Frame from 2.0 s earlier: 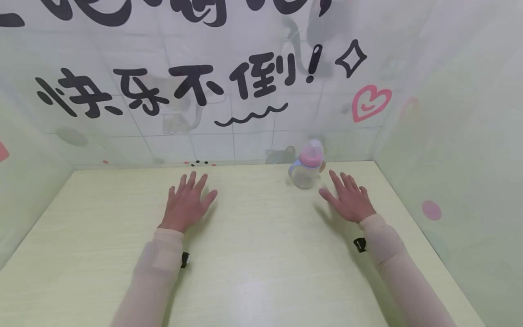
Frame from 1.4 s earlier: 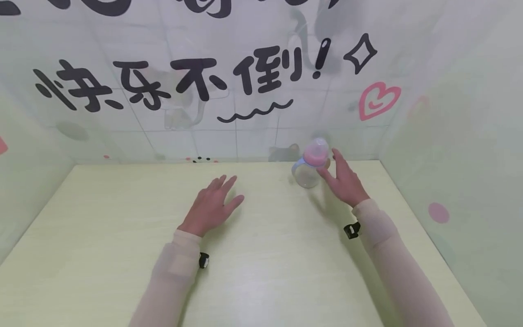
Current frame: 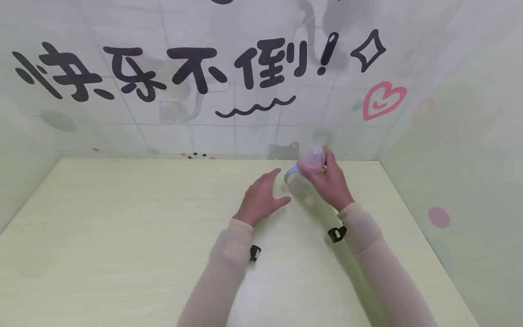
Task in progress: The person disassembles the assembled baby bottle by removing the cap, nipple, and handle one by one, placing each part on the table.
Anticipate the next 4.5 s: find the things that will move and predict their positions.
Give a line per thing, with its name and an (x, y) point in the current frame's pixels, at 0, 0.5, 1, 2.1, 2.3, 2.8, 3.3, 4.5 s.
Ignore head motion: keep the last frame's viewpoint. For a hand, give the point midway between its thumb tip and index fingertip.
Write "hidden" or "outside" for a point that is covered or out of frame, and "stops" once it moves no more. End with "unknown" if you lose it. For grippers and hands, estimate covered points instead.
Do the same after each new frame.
clear baby bottle body: (301, 185) (294, 190) (288, 192) (287, 192) (288, 196) (275, 209) (275, 211) (272, 207)
clear dome bottle cap: (315, 157) (306, 165) (298, 171) (312, 169) (315, 169) (311, 185) (312, 186) (319, 175)
pink collar with nipple and straw: (311, 165) (303, 174) (296, 179) (303, 177) (305, 178) (299, 194) (300, 195) (294, 190)
blue bottle handle ring: (297, 170) (291, 179) (283, 184) (290, 183) (292, 185) (285, 199) (285, 200) (280, 196)
left hand: (277, 183) (283, 185) (285, 190) (284, 192) (285, 196) (276, 212) (276, 215) (272, 209)
right hand: (303, 159) (294, 168) (286, 174) (299, 173) (304, 173) (300, 184) (303, 186) (312, 175)

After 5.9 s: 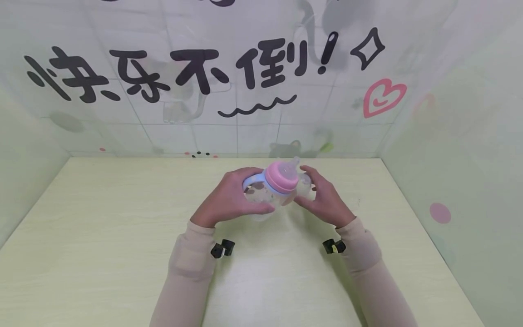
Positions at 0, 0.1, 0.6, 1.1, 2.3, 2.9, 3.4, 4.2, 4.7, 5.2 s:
clear baby bottle body: (265, 196) (265, 196) (264, 195) (265, 198) (267, 195) (271, 199) stops
clear dome bottle cap: (304, 185) (302, 189) (291, 203) (288, 211) (286, 211) hidden hidden hidden hidden hidden
pink collar with nipple and straw: (283, 176) (282, 175) (281, 174) (282, 176) (283, 173) (290, 181) (294, 184) stops
blue bottle handle ring: (270, 184) (269, 184) (268, 183) (269, 185) (269, 183) (277, 188) (279, 192) stops
left hand: (265, 193) (264, 192) (264, 191) (265, 194) (265, 192) (269, 197) stops
right hand: (289, 183) (287, 186) (278, 199) (274, 206) (290, 181) (289, 179) (286, 186) (287, 181) (289, 176) (289, 183)

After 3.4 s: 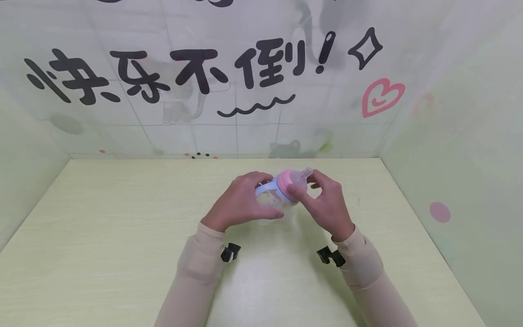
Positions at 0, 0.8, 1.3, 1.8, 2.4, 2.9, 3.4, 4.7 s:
right hand: (286, 185) (285, 179) (288, 175) (288, 181) (285, 184) (285, 182) (289, 178) (288, 182)

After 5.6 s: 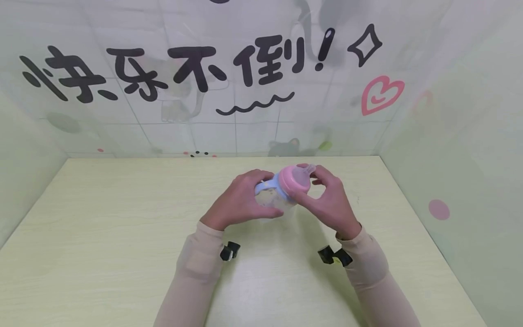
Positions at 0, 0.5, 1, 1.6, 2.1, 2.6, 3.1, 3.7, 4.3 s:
pink collar with nipple and straw: (296, 180) (300, 177) (312, 171) (325, 167) (337, 165) (350, 161) (357, 161) (342, 168) (328, 174)
right hand: (285, 182) (291, 178) (301, 172) (315, 168) (328, 164) (341, 160) (348, 161) (331, 171) (318, 175)

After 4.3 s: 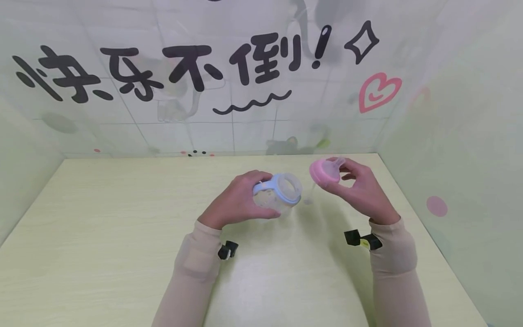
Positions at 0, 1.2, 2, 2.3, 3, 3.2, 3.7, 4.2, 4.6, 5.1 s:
pink collar with nipple and straw: (325, 173) (314, 178) (311, 184) (311, 188) (311, 193) stops
right hand: (315, 174) (304, 181) (302, 184) (301, 188) (305, 193) (305, 193) (305, 189) (297, 182) (292, 185) (287, 188)

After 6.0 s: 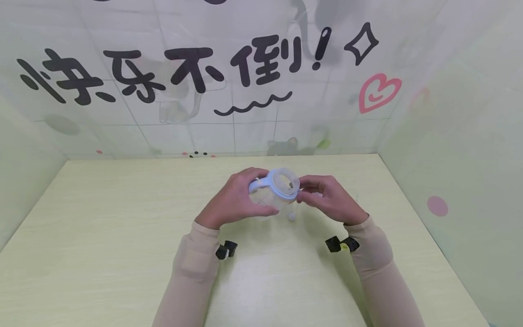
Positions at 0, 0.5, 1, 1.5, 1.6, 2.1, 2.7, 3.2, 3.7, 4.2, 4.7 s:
blue bottle handle ring: (279, 183) (282, 181) (291, 172) (296, 160) (298, 158) (291, 160) (287, 169) (286, 176) (286, 177) (288, 180) (289, 181)
right hand: (286, 192) (290, 188) (299, 183) (304, 174) (304, 172) (297, 175) (291, 181) (289, 185) stops

